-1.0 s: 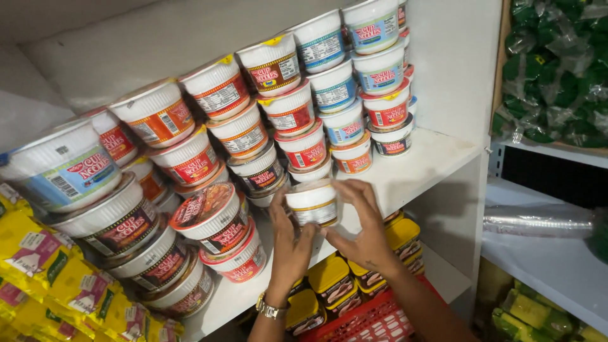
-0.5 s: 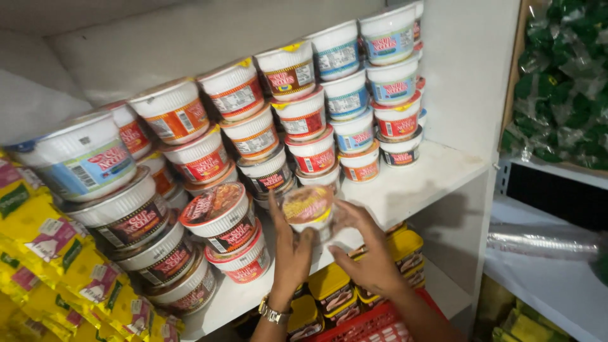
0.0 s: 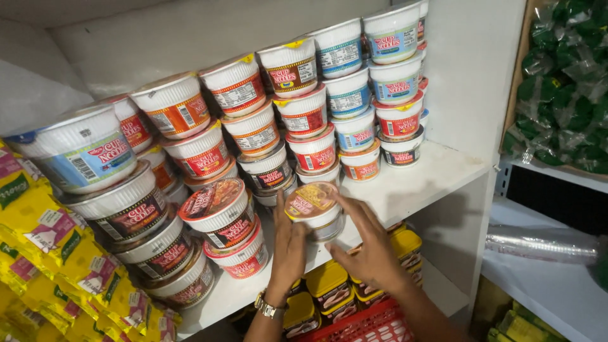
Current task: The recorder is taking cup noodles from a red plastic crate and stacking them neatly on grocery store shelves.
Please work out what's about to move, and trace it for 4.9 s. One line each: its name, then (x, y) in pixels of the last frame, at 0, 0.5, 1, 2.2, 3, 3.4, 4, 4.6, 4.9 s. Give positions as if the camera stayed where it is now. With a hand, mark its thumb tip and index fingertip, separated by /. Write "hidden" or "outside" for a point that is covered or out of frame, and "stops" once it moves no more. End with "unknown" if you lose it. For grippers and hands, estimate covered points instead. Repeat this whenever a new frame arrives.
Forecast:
brown-label cup noodles with tan lid: (315, 211) (315, 210) (308, 189) (198, 188) stops
dark-label cup noodles with navy lid: hidden hidden hidden outside outside outside (356, 270) (335, 221) (325, 223)
left hand: (303, 222)/(289, 194) (300, 223)/(279, 192) (307, 233)/(251, 186) (248, 299)/(203, 262) outside outside (376, 320)/(315, 251) (319, 243)/(307, 208) (329, 250)/(304, 208)
right hand: (331, 246)/(339, 193) (319, 243)/(335, 186) (309, 228)/(334, 166) (249, 266)/(259, 224) outside outside (364, 303)/(392, 254) (368, 227)/(371, 185) (340, 237)/(362, 187)

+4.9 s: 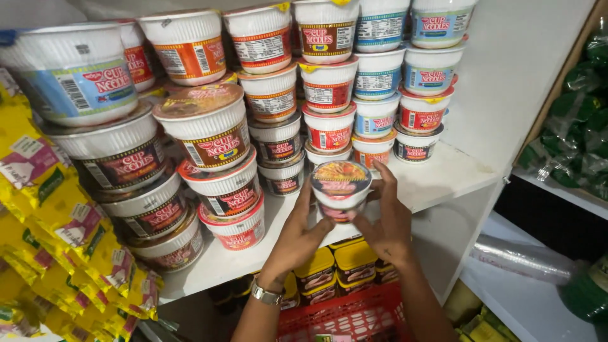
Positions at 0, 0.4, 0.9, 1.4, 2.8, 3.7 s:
dark-label cup noodles with navy lid: (340, 190) (340, 191) (351, 194) (341, 192) (331, 201) (135, 32)
left hand: (332, 222)/(311, 176) (328, 219)/(309, 173) (330, 218)/(314, 176) (342, 219)/(310, 174) (320, 218)/(294, 170) (168, 82)/outside
right hand: (347, 211)/(380, 162) (342, 220)/(384, 156) (336, 226)/(378, 162) (363, 216)/(385, 158) (335, 232)/(364, 167) (186, 71)/outside

